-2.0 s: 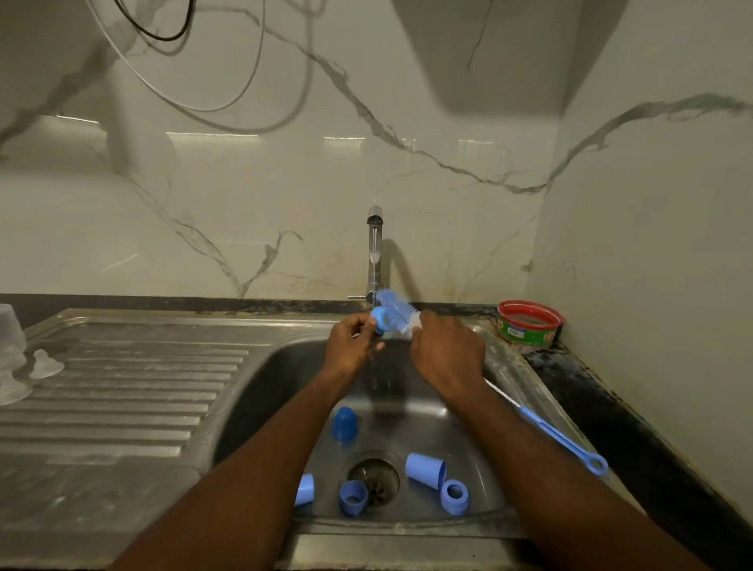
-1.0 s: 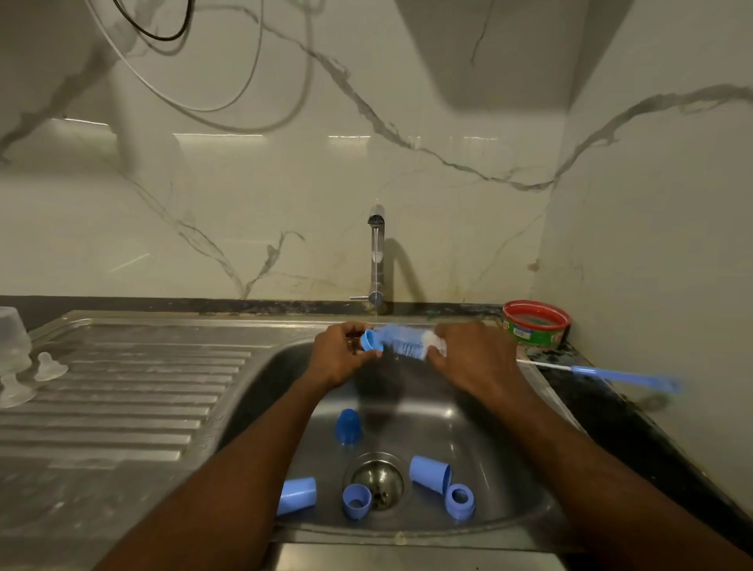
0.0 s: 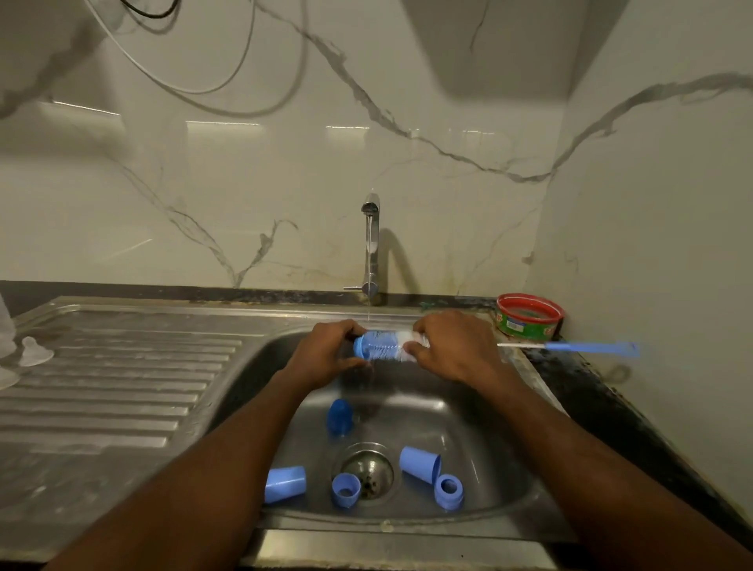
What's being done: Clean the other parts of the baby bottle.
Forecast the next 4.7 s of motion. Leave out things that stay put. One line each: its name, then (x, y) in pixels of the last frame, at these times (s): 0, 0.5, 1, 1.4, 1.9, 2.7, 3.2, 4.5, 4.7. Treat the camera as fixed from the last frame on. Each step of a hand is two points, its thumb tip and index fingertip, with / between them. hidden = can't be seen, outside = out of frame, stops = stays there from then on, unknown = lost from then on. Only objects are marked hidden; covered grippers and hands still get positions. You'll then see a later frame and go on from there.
blue and white bottle brush: (394, 345) (403, 336) (409, 340) (428, 355) (396, 317) (351, 335) (69, 335) (392, 380) (392, 379)
sky-blue bottle collar ring: (360, 347) (367, 340) (371, 342) (360, 346) (345, 319) (260, 346) outside outside outside
left hand: (367, 359)/(366, 332) (373, 357)/(369, 328) (376, 356)/(372, 329) (366, 360)/(362, 327) (356, 327)/(340, 308) (279, 348)/(264, 336) (1, 376)/outside (348, 473)/(354, 450) (339, 500)/(364, 475)
right hand: (403, 340)/(414, 327) (417, 330)/(432, 321) (421, 336)/(441, 332) (448, 351)/(458, 342) (418, 328)/(432, 325) (367, 337)/(380, 339) (102, 334)/(126, 332) (419, 378)/(426, 389) (421, 377)/(423, 390)

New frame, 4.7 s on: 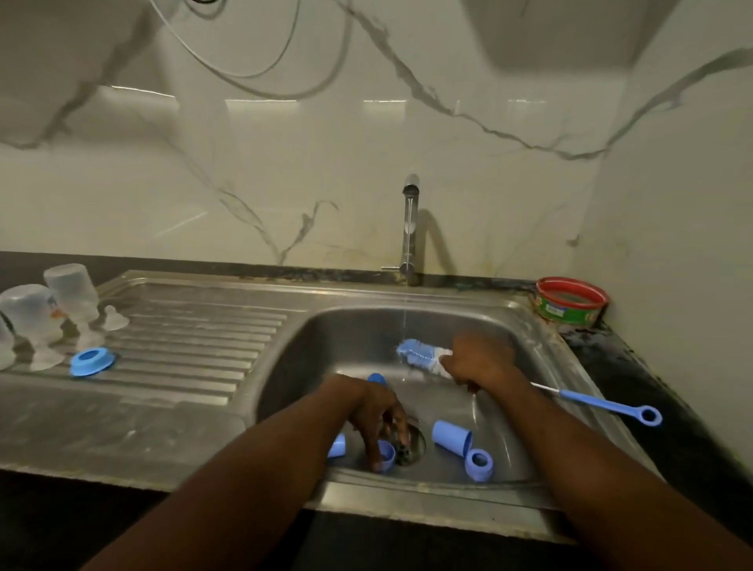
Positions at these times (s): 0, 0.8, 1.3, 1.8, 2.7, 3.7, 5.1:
blue and white bottle brush: (427, 357) (431, 363) (437, 334) (420, 286) (413, 283) (428, 289) (414, 288)
periwinkle bottle collar ring: (384, 454) (393, 417) (404, 294) (413, 299) (406, 295) (431, 310) (398, 295)
left hand: (376, 463)/(399, 444) (388, 428)/(395, 405) (405, 296)/(408, 292) (408, 300)/(418, 299) (406, 295)/(414, 295) (433, 315)/(430, 316) (393, 296)/(407, 294)
right hand: (455, 357)/(458, 369) (459, 363)/(460, 374) (457, 344)/(462, 336) (441, 307)/(443, 294) (436, 298)/(440, 289) (444, 314)/(450, 298) (429, 299)/(435, 296)

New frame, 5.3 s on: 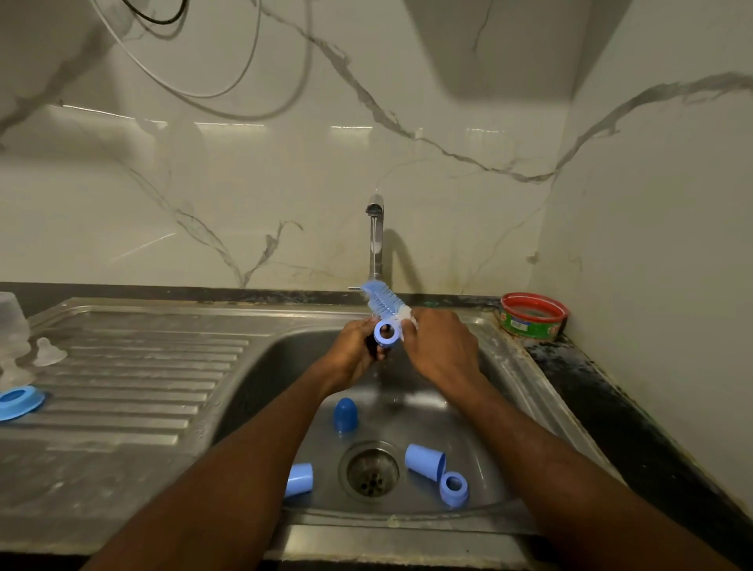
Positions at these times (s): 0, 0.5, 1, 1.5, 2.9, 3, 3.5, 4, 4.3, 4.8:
blue and white bottle brush: (388, 305) (381, 308) (380, 308) (386, 294) (407, 334) (400, 346) (398, 348) (404, 335) (399, 336) (410, 344)
periwinkle bottle collar ring: (387, 332) (381, 337) (339, 303) (389, 316) (369, 332) (365, 336) (363, 339) (369, 339) (368, 343) (373, 346)
left hand: (384, 325)/(397, 328) (377, 331)/(387, 335) (335, 307)/(344, 312) (379, 309)/(391, 308) (379, 345)/(376, 317) (376, 349)/(374, 325) (373, 349)/(369, 326) (378, 351)/(376, 322) (377, 354)/(372, 329) (385, 354)/(380, 328)
right hand: (407, 314)/(412, 311) (400, 320)/(405, 319) (396, 326)/(405, 317) (406, 315)/(414, 300) (422, 335)/(431, 327) (410, 342)/(417, 330) (402, 367)/(413, 339) (419, 332)/(426, 325) (415, 331)/(422, 327) (426, 337)/(439, 329)

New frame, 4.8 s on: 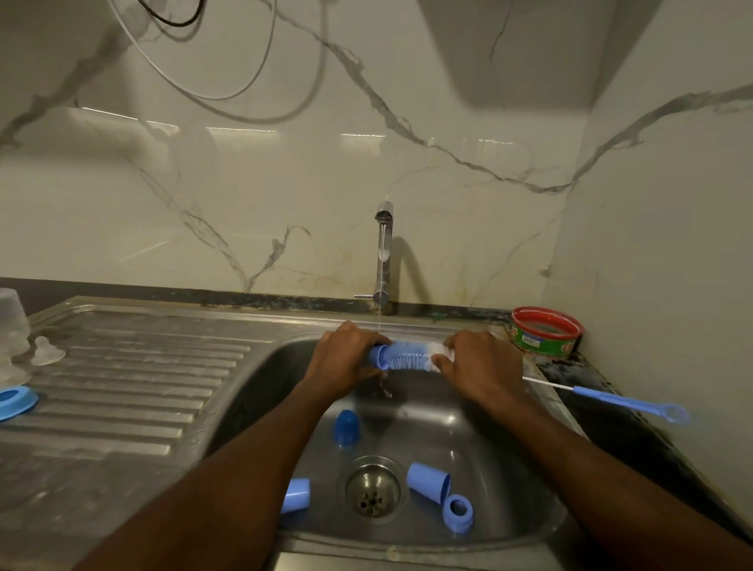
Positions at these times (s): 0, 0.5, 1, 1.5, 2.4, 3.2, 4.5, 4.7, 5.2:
blue and white bottle brush: (416, 357) (411, 357) (400, 355) (404, 345) (411, 352) (413, 347) (414, 349) (399, 355) (420, 350)
periwinkle bottle collar ring: (378, 357) (377, 345) (372, 344) (369, 345) (375, 352) (376, 350) (379, 342) (371, 346) (368, 329)
left hand: (390, 366)/(385, 339) (387, 357)/(384, 330) (378, 355)/(377, 331) (379, 356)/(375, 330) (383, 363)/(380, 336) (386, 358)/(381, 331) (389, 354)/(383, 328) (383, 358)/(377, 335) (385, 335)/(374, 309)
right hand: (433, 350)/(447, 342) (423, 357)/(439, 353) (414, 356)/(426, 345) (418, 343)/(430, 336) (425, 350)/(437, 341) (427, 342)/(440, 339) (430, 346)/(445, 354) (413, 353)/(424, 353) (435, 350)/(450, 353)

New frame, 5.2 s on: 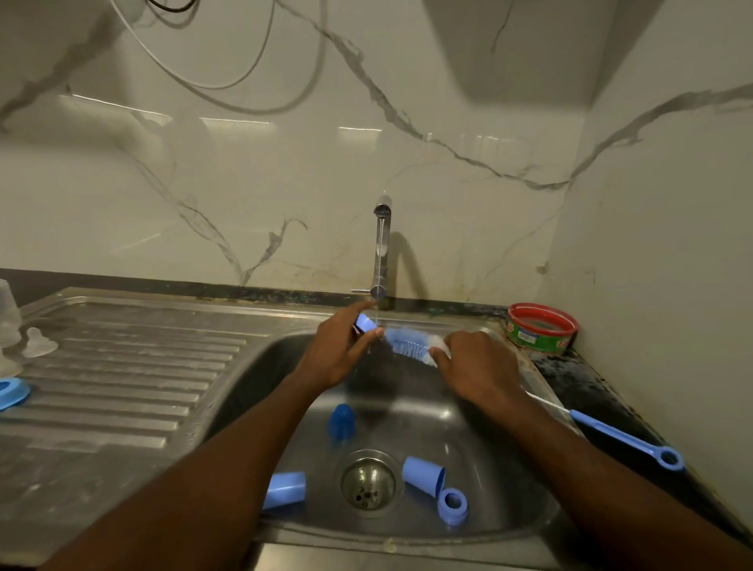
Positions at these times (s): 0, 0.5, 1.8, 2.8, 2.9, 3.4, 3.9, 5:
blue and white bottle brush: (416, 345) (418, 351) (403, 372) (97, 345) (104, 347) (191, 324) (405, 394) (429, 386)
periwinkle bottle collar ring: (365, 324) (375, 325) (331, 364) (61, 355) (69, 359) (52, 365) stops
periwinkle bottle collar ring: (452, 505) (452, 505) (452, 505) (452, 505) (452, 505) (452, 505) (452, 505) (418, 408)
left hand: (382, 330)/(371, 304) (386, 330)/(371, 321) (343, 379)/(337, 371) (52, 356)/(28, 348) (61, 358)/(36, 350) (159, 336)/(144, 325) (357, 431)/(361, 416) (420, 420)/(417, 396)
right hand: (432, 345)/(447, 349) (432, 348)/(446, 349) (420, 369)/(434, 364) (128, 339)/(143, 340) (132, 343)/(147, 342) (212, 326)/(231, 322) (425, 388)/(430, 379) (445, 378)/(446, 369)

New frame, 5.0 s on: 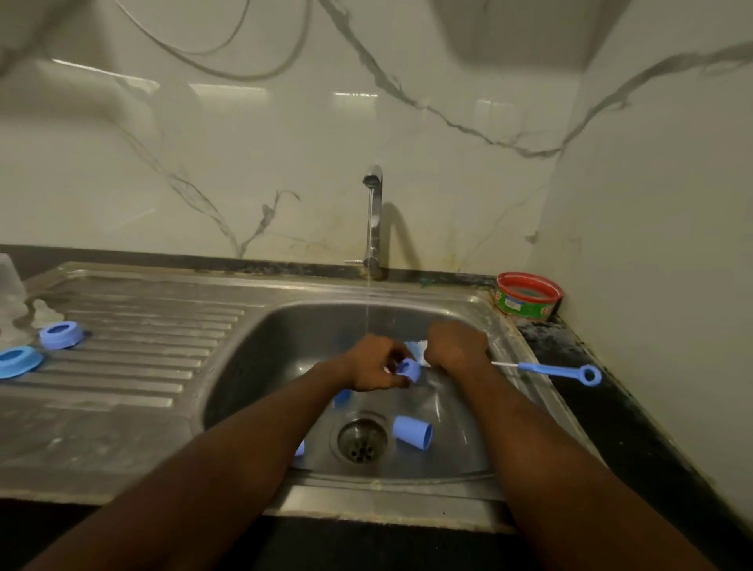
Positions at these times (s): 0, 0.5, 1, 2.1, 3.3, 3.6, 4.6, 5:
blue and white bottle brush: (419, 352) (403, 335) (393, 272) (361, 285) (380, 279) (378, 279) (377, 269) (378, 271)
periwinkle bottle collar ring: (407, 371) (354, 305) (354, 295) (350, 296) (370, 292) (376, 291) (370, 281) (358, 276)
left hand: (410, 383)/(408, 361) (370, 311)/(359, 304) (358, 293)/(361, 298) (351, 288)/(365, 286) (377, 294)/(377, 298) (378, 297)/(376, 303) (366, 287)/(382, 285) (358, 284)/(370, 279)
right hand: (433, 344)/(435, 336) (422, 330)/(425, 324) (409, 289)/(422, 280) (385, 299)/(390, 284) (397, 304)/(406, 280) (392, 303)/(399, 282) (391, 294)/(403, 272) (396, 285)/(404, 280)

